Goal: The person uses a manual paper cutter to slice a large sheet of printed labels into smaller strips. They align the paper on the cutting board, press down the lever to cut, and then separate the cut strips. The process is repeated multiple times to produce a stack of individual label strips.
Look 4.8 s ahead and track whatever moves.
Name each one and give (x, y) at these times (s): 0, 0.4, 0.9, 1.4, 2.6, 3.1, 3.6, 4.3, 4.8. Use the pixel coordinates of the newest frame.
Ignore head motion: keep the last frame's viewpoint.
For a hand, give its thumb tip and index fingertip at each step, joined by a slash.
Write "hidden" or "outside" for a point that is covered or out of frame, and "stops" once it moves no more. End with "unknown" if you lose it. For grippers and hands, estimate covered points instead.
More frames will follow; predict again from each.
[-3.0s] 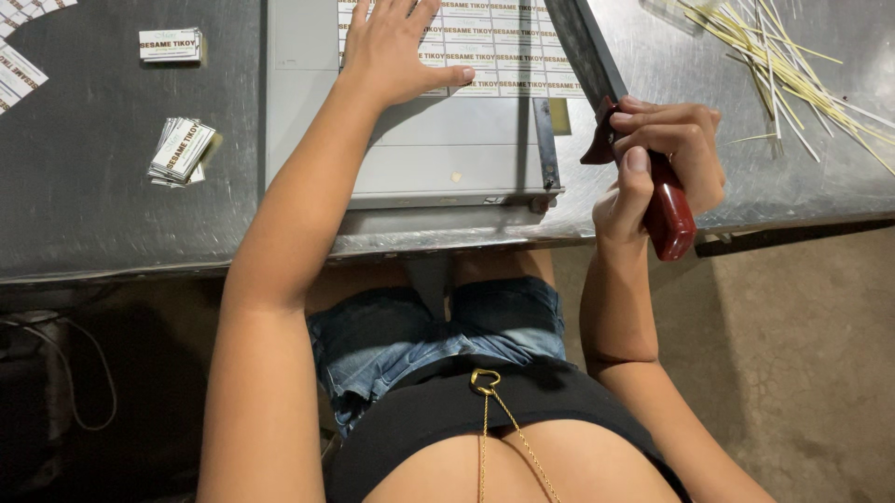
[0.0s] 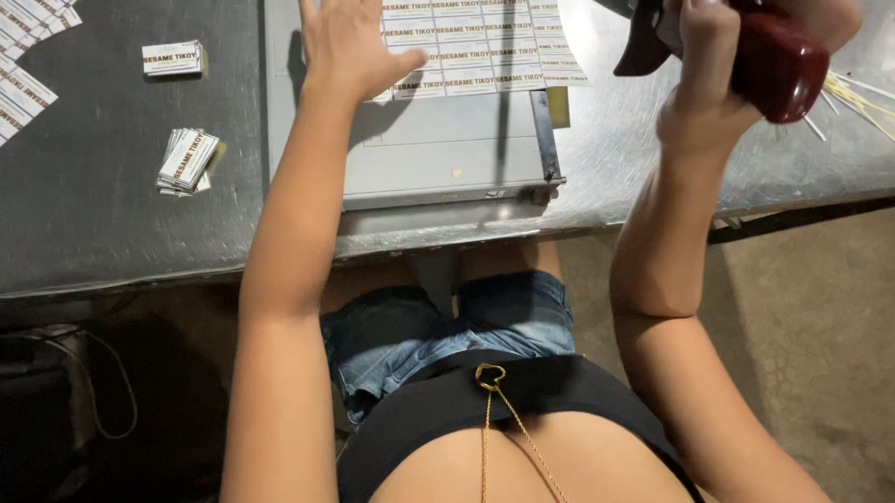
paper cutter lever with red handle: (699, 28) (645, 68) (616, 97) (611, 113) (610, 120) (610, 122) (586, 152) (576, 160) (585, 151)
large sheet of printed labels: (450, 42) (476, 43) (489, 43) (490, 43) (493, 48) (493, 49) (495, 53) (472, 58) (469, 55)
left hand: (424, 62)/outside (453, 70)/(415, 4) (463, 72)/(421, 3) (464, 72)/(423, 4) (472, 77)/(432, 2) (473, 79)/(432, 2) (473, 78)/(439, 16) (473, 76)/(445, 36) (473, 79)/(443, 20)
right hand: (712, 8)/(694, 6) (663, 65)/(643, 58) (628, 113)/(616, 108) (616, 133)/(610, 123) (616, 136)/(610, 128) (618, 138)/(611, 128) (586, 189)/(588, 176) (576, 202)/(577, 189) (592, 180)/(585, 173)

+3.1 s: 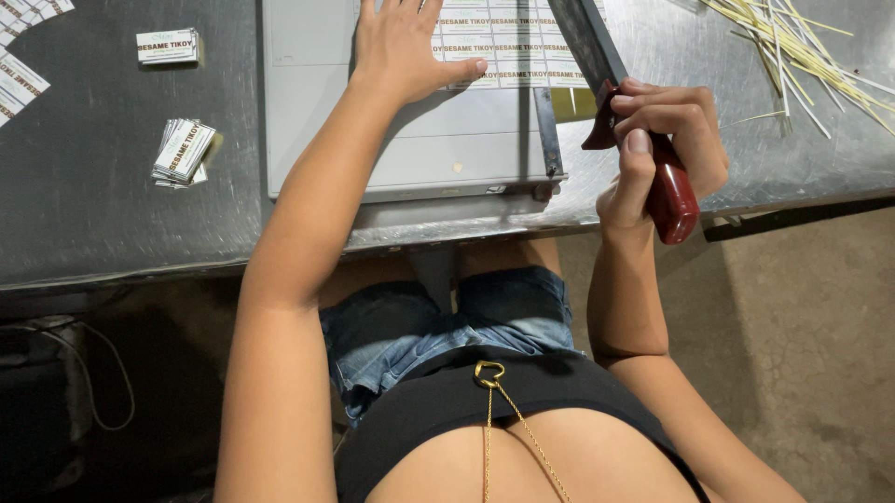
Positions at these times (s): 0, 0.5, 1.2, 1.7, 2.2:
paper cutter lever with red handle: (626, 116) (599, 146) (588, 155) (599, 145) (722, 22)
large sheet of printed labels: (503, 39) (506, 44) (483, 48) (479, 45) (473, 41)
left hand: (483, 70)/outside (483, 69)/(449, 5) (483, 67)/(455, 26) (483, 70)/(454, 9) (448, 46)/outside
right hand: (634, 132)/(627, 123) (599, 184)/(601, 170) (587, 197)/(589, 184) (605, 174)/(597, 167) outside

